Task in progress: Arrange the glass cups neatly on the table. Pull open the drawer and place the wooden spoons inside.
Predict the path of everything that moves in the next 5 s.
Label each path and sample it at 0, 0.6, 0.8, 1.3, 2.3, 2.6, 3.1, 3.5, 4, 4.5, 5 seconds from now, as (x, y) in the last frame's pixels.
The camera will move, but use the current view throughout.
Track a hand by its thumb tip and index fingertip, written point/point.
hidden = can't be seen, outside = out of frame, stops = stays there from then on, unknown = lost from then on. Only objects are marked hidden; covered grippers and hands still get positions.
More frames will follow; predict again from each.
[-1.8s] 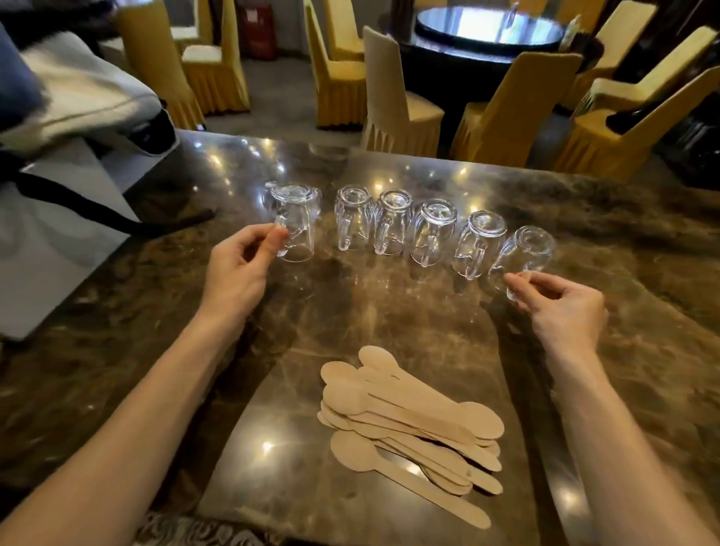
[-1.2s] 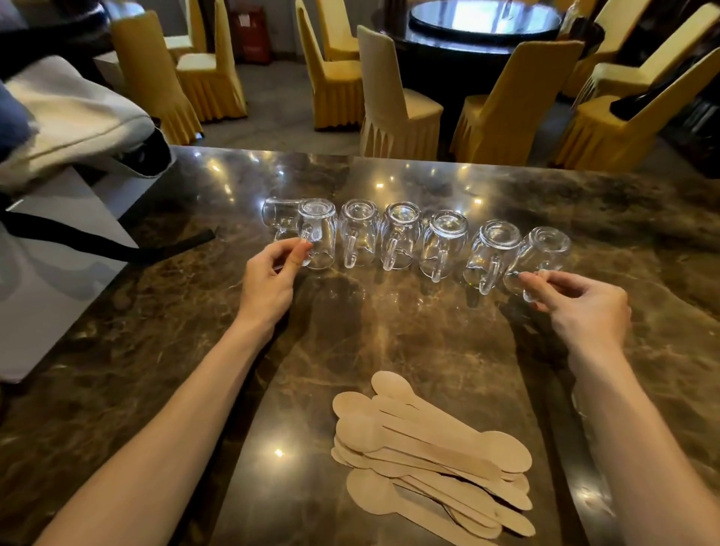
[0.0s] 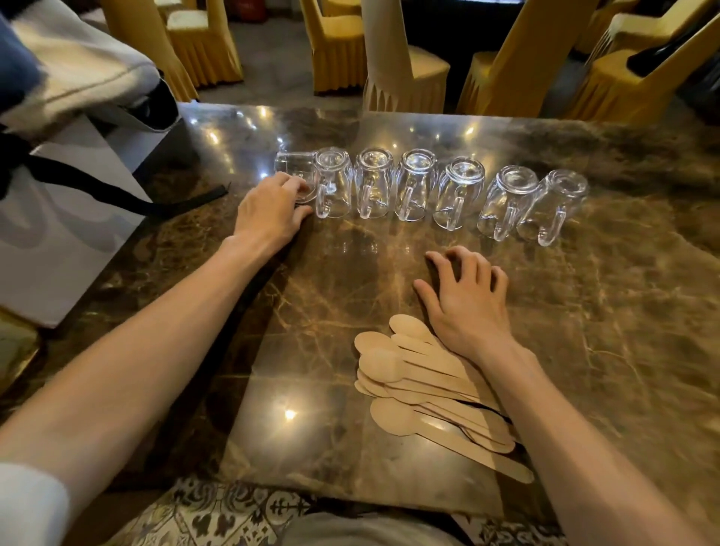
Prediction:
small glass cup with handle: (296, 169) (295, 160) (290, 156) (278, 172) (298, 184) stops
white drawer with black handle: hidden hidden hidden hidden hidden (347, 487) (347, 487) (347, 487) (348, 485) (345, 504) outside
left hand: (313, 205)/(306, 186) (306, 183)/(304, 180) (285, 170)/(283, 165) (277, 185)/(279, 178) (286, 222)/(283, 216) (278, 326)/(267, 293) (284, 346)/(268, 301) (278, 353)/(262, 309) (277, 356)/(261, 316) (278, 360)/(263, 318) (280, 361)/(263, 322)
right hand: (420, 278)/(431, 253) (421, 276)/(431, 248) (421, 275)/(431, 248) (421, 275)/(431, 248) (420, 277)/(431, 251) (420, 272)/(433, 253) (418, 411)/(380, 430) (395, 541)/(371, 538) (383, 507)/(358, 486) (384, 536)/outside outside

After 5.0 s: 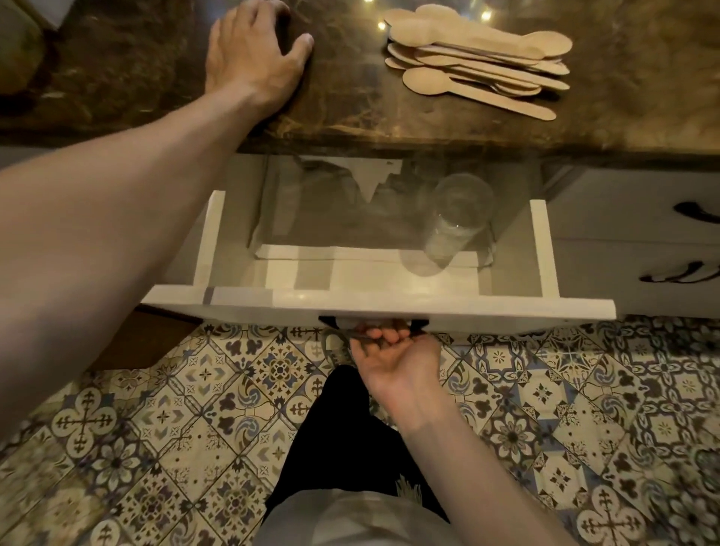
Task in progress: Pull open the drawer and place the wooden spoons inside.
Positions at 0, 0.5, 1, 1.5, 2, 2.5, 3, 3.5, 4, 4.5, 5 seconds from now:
bunch of wooden spoons: (477, 57) (477, 57) (477, 57) (477, 57) (473, 58) (459, 61) (473, 58) (393, 313) (434, 340) (439, 337) (442, 332)
white drawer with black handle: (377, 268) (372, 300) stops
left hand: (310, 35)/(283, 12) (310, 39)/(277, 23) (309, 32)/(283, 4) (311, 31)/(280, 4) (307, 30)/(280, 2) (308, 34)/(280, 3) (309, 40)/(280, 10) (311, 40)/(273, 24) (310, 35)/(271, 35) (310, 37)/(273, 26) (309, 38)/(276, 15)
right hand: (396, 327)/(402, 331) (395, 390)/(398, 401) (382, 427)/(360, 432) (458, 89)/outside (457, 90)/(466, 55) (443, 68)/(458, 66) (388, 81)/(409, 89) (363, 331)/(376, 325) (433, 355)/(434, 347) (452, 352)/(462, 325) (453, 343)/(459, 323)

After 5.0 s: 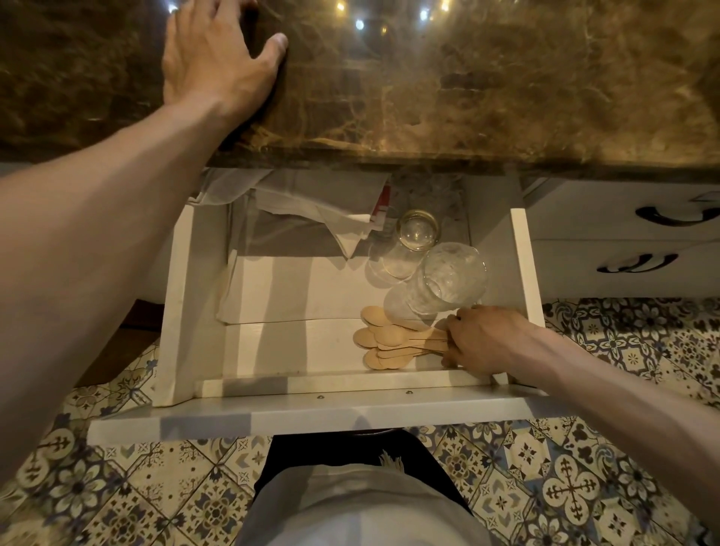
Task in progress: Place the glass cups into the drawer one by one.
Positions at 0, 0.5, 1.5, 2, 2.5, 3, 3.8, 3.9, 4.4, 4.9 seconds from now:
small glass cup with handle: outside outside outside outside outside (130, 24) (262, 244) (260, 237) (261, 225) (258, 227)
small glass cup with handle: outside outside outside outside outside (274, 6) (306, 251) (304, 245) (305, 230) (300, 235)
bunch of wooden spoons: (428, 340) (413, 342) stops
left hand: (285, 40)/(244, 10) (282, 34)/outside outside outside outside (168, 142)/(155, 79) (282, 282)/(278, 275) (281, 272)/(278, 265) (275, 260)/(277, 255) (272, 257)/(272, 252)
right hand: (442, 353)/(445, 331) (379, 204)/(404, 243) outside outside outside (267, 127)/(248, 74) (303, 294)/(297, 288) (300, 286)/(293, 280) (298, 264)/(292, 259) (285, 268)/(285, 267)

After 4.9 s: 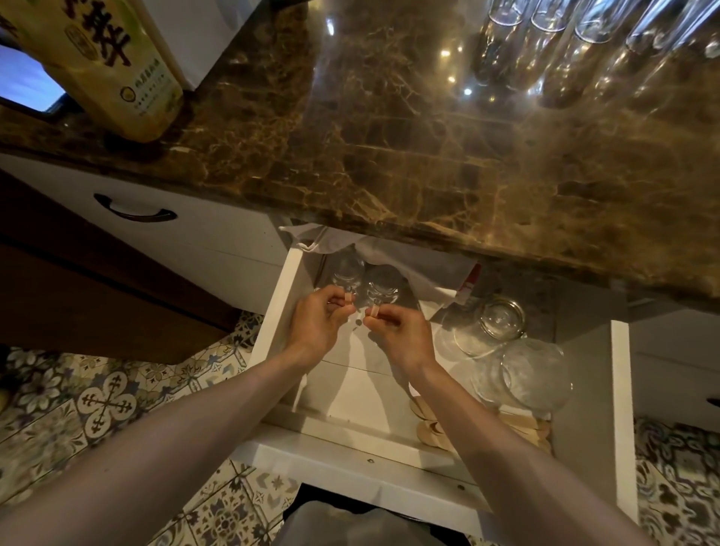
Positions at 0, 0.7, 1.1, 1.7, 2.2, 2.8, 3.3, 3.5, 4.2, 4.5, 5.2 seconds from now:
small glass cup with handle: (507, 10) (507, 10) (507, 10) (507, 10) outside outside outside (501, 32) (362, 282) (353, 321) (344, 313)
small glass cup with handle: (552, 13) (552, 13) (552, 13) (552, 13) outside outside outside (585, 33) (440, 282) (404, 336) (377, 338)
left hand: (353, 306)/(355, 301) (441, 244)/(454, 233) (497, 51)/(511, 46) outside outside outside outside (528, 70)/(547, 41) (351, 374)/(365, 341) (328, 374)/(340, 348) (349, 359)/(340, 360)
right hand: (362, 318)/(362, 317) (451, 254)/(438, 248) outside outside outside/(548, 0) outside (577, 5)/(568, 8) (560, 65)/(550, 63) (413, 372)/(406, 360) (417, 397)/(412, 397) (386, 387)/(385, 392)

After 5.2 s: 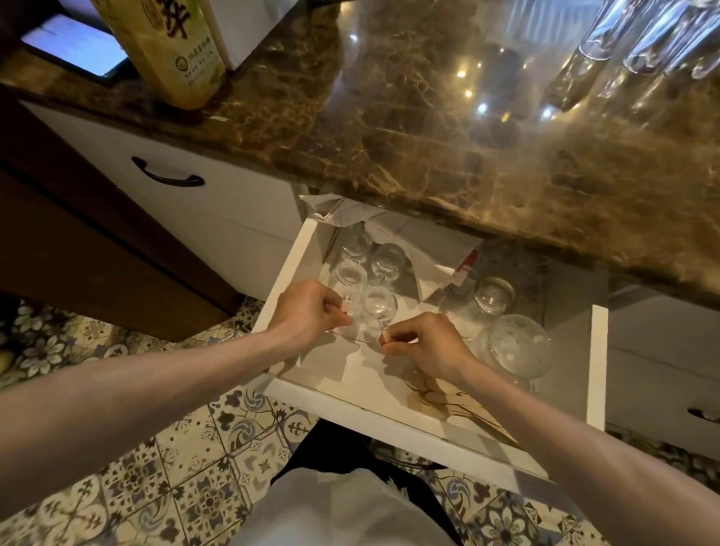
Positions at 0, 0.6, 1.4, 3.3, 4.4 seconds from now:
small glass cup with handle: (349, 284) (334, 304) (336, 290) stops
small glass cup with handle: (610, 27) (610, 27) (610, 27) hidden (483, 170)
small glass cup with handle: (660, 36) (660, 36) (660, 36) hidden (577, 193)
left hand: (350, 322)/(343, 322) (355, 336)/(346, 328) (376, 306)/(368, 305) unknown
right hand: (382, 349)/(381, 353) (375, 350)/(373, 347) (394, 334)/(396, 315) unknown

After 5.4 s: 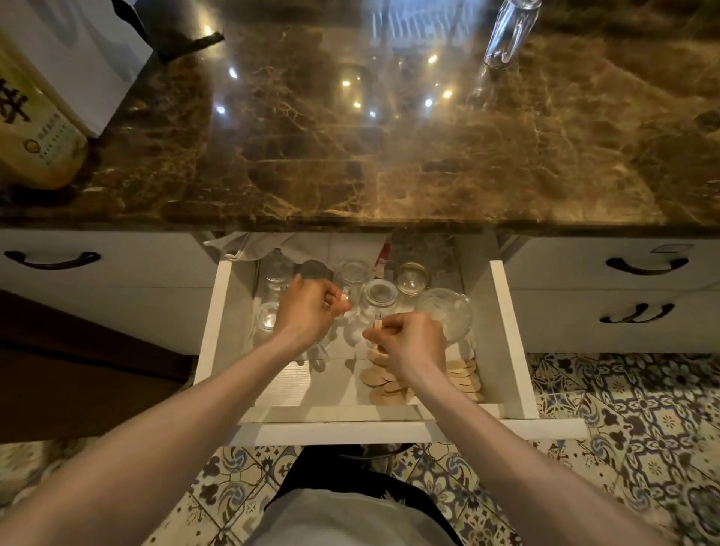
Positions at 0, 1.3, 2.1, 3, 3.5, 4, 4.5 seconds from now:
small glass cup with handle: (352, 281) (374, 291) stops
small glass cup with handle: (511, 32) (511, 32) (511, 32) (512, 18) (509, 21) (488, 28) (414, 230)
left hand: (352, 302)/(344, 303) (346, 302)/(329, 303) (381, 151)/(370, 128) (384, 140)/(350, 108) (384, 143)/(349, 110) (381, 152)/(349, 118) (379, 154)/(347, 121)
right hand: (364, 330)/(372, 336) (348, 321)/(353, 321) (424, 190)/(421, 188) (509, 24)/(513, 38) (496, 35)/(499, 36) (476, 61)/(481, 58) (405, 288)/(407, 271)

